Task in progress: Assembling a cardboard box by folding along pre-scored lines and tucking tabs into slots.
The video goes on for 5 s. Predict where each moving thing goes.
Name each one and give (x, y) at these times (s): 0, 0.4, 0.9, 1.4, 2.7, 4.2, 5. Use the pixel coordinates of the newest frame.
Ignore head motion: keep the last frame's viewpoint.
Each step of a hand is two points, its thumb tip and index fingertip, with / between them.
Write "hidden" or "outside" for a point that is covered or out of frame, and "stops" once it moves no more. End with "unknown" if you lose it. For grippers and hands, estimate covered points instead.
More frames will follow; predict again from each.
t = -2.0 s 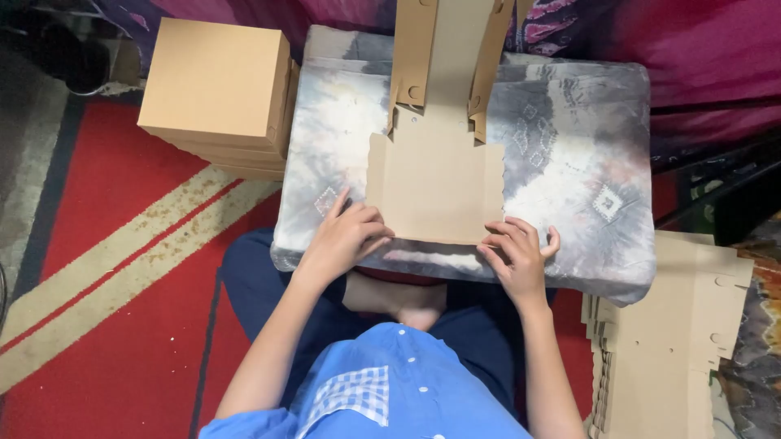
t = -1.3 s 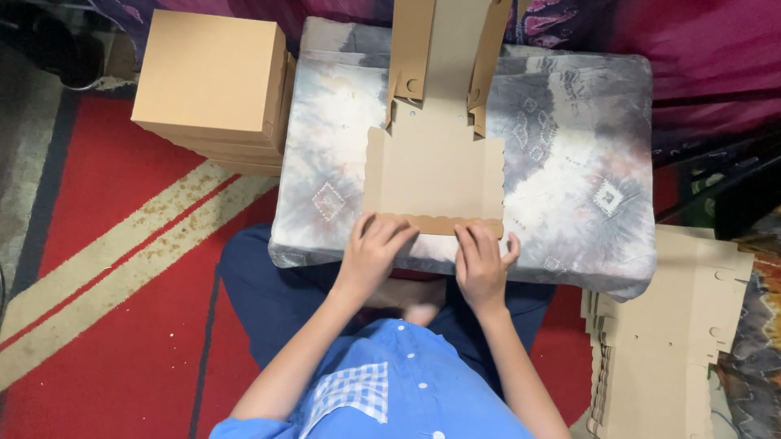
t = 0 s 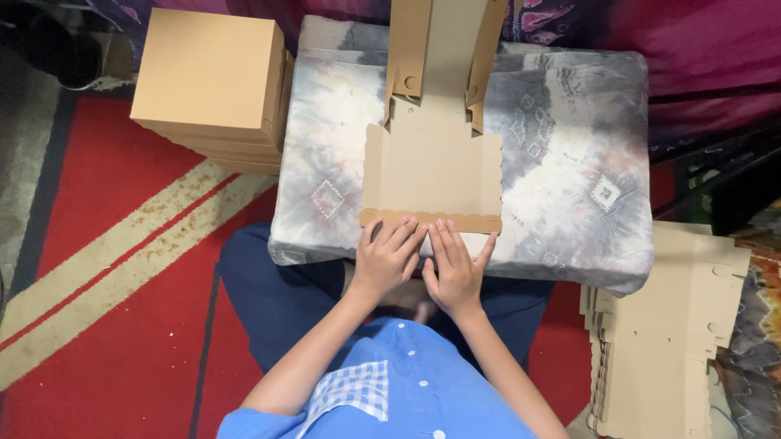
die-cut cardboard box blank: (434, 118) (434, 117) (432, 118) (432, 118) (431, 117) (431, 175) (426, 184)
left hand: (416, 245)/(427, 228) (376, 237)/(385, 221) (418, 240)/(427, 226) (380, 234)/(387, 220) (413, 242)/(420, 219) (393, 296)/(390, 293) (398, 189)/(405, 170)
right hand: (427, 256)/(428, 225) (467, 255)/(469, 226) (429, 253)/(428, 224) (467, 251)/(469, 224) (424, 247)/(421, 220) (487, 300)/(487, 296) (447, 222)/(444, 204)

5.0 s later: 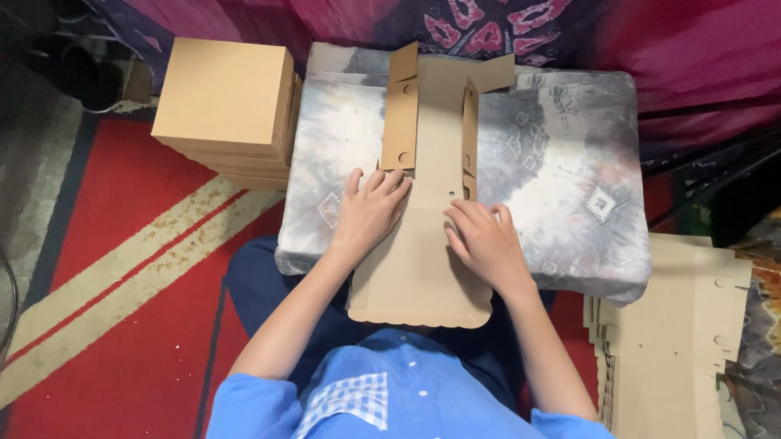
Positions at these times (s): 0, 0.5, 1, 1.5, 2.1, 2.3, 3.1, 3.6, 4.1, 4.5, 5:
die-cut cardboard box blank: (427, 195) (426, 193) (424, 193) (427, 195) (434, 153) stops
left hand: (400, 200)/(407, 182) (370, 191)/(373, 160) (349, 236)/(370, 216) (361, 226)/(371, 212) (378, 187)/(368, 183) (380, 193)/(360, 174) (413, 230)/(418, 207) (391, 231)/(400, 209) (416, 233)/(427, 212) (392, 226)/(397, 205) (416, 232)/(423, 208)
right hand: (447, 231)/(445, 214) (472, 209)/(471, 184) (490, 246)/(472, 222) (483, 244)/(481, 224) (486, 204)/(496, 198) (480, 206)/(502, 183) (436, 230)/(433, 204) (451, 237)/(451, 209) (424, 243)/(426, 209) (447, 239)/(452, 209) (429, 237)/(429, 205)

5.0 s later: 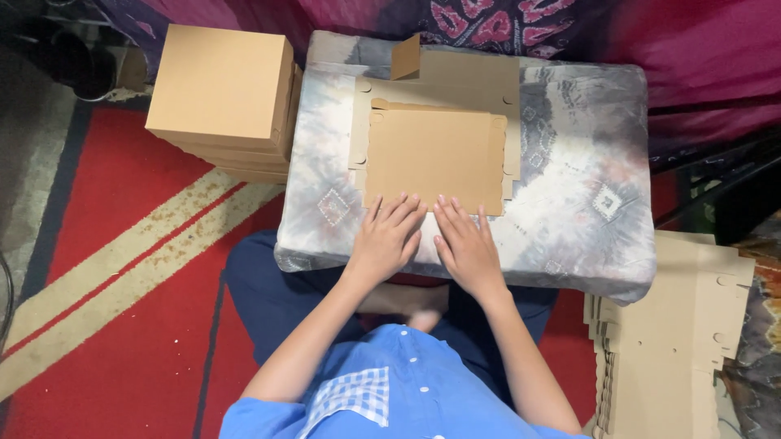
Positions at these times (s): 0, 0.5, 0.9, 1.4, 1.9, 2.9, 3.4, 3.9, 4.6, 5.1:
die-cut cardboard box blank: (436, 151) (436, 152) (436, 153) (434, 154) (432, 152) (433, 154) (435, 145) (434, 146) (439, 189) (442, 195)
left hand: (421, 233)/(428, 208) (386, 226)/(388, 202) (424, 234)/(432, 209) (390, 228)/(386, 197) (422, 231)/(426, 204) (417, 228)/(425, 200) (390, 195)/(382, 163) (405, 185)/(385, 147) (398, 245)/(386, 207) (422, 200)/(421, 171)
right hand: (434, 237)/(434, 205) (464, 237)/(466, 207) (430, 238)/(432, 206) (469, 236)/(470, 206) (434, 234)/(429, 202) (431, 230)/(430, 200) (470, 204)/(487, 175) (462, 179)/(484, 148) (485, 231)/(509, 193) (488, 239)/(514, 201)

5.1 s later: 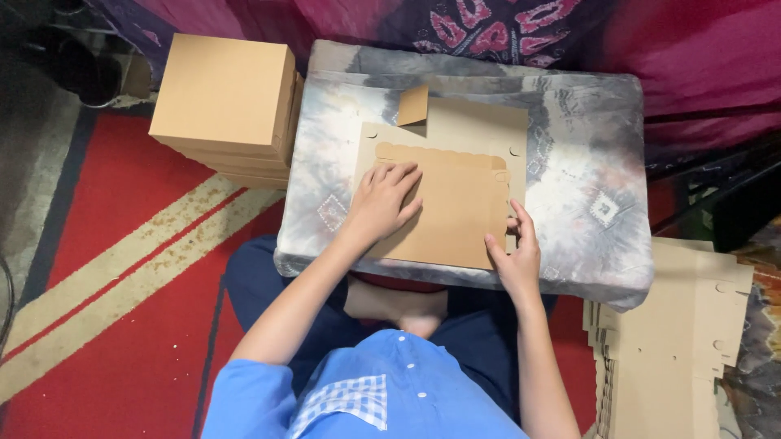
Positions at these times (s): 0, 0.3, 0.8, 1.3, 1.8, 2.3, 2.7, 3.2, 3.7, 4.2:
die-cut cardboard box blank: (441, 196) (437, 195) (439, 198) (444, 193) (447, 148) (436, 150) (434, 155) (434, 163) stops
left hand: (421, 200)/(420, 172) (418, 163)/(411, 131) (392, 180)/(380, 151) (384, 270)/(384, 226) (381, 195)/(376, 190) (383, 187)/(373, 173) (384, 190)/(368, 175) (385, 215)/(390, 181) (416, 247)/(427, 222) (383, 241)/(390, 222)
right hand: (486, 239)/(511, 202) (483, 241)/(506, 206) (488, 243)/(514, 204) (503, 234)/(509, 220) (503, 160)/(511, 145) (485, 160)/(496, 147) (477, 180)/(484, 157) (455, 219)/(457, 193) (430, 248)/(428, 220) (454, 252)/(457, 227)

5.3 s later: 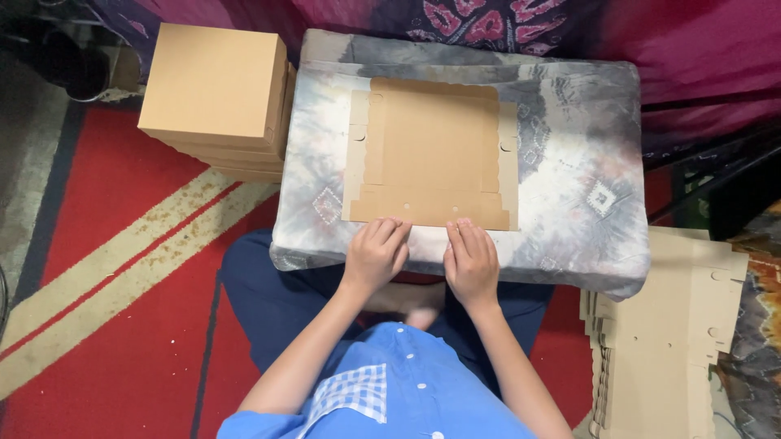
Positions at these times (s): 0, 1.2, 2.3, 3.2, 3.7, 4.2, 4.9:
die-cut cardboard box blank: (432, 155) (434, 153) (432, 155) (434, 156) (433, 153) (431, 156) (451, 165)
left hand: (402, 236)/(410, 223) (381, 232)/(391, 222) (383, 233)/(389, 223) (392, 235)/(398, 222) (386, 221)/(359, 182) (379, 211)/(364, 189) (369, 170)/(353, 148)
right hand: (451, 241)/(448, 222) (458, 240)/(451, 220) (464, 242)/(459, 222) (463, 244)/(453, 223) (477, 220)/(502, 194) (476, 216)/(506, 174) (523, 206)/(537, 167)

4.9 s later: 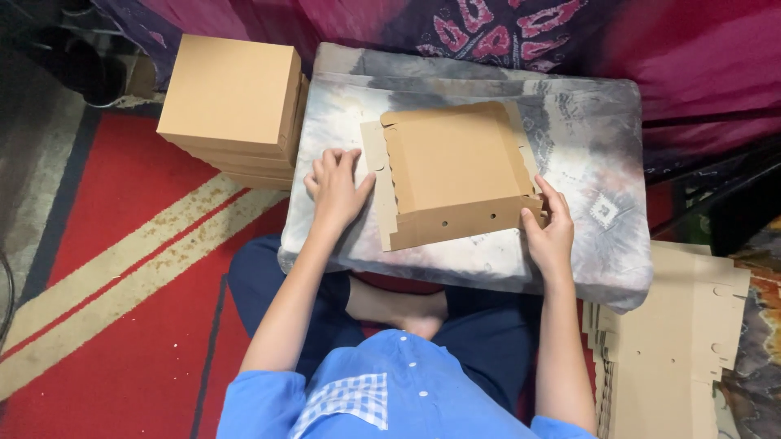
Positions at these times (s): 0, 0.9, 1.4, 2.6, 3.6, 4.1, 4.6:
die-cut cardboard box blank: (453, 172) (435, 183) (424, 187) (413, 171) (416, 171) (485, 153) (498, 156)
left hand: (373, 175)/(358, 154) (346, 167)/(340, 171) (336, 201)/(343, 193) (381, 210)/(350, 186) (342, 163)/(342, 152) (365, 146)/(358, 120) (367, 131)/(356, 124)
right hand: (523, 213)/(536, 176) (481, 207)/(500, 180) (454, 209)/(461, 185) (461, 230)/(465, 207) (450, 204)/(445, 196) (546, 185)/(546, 191) (560, 180)/(569, 179)

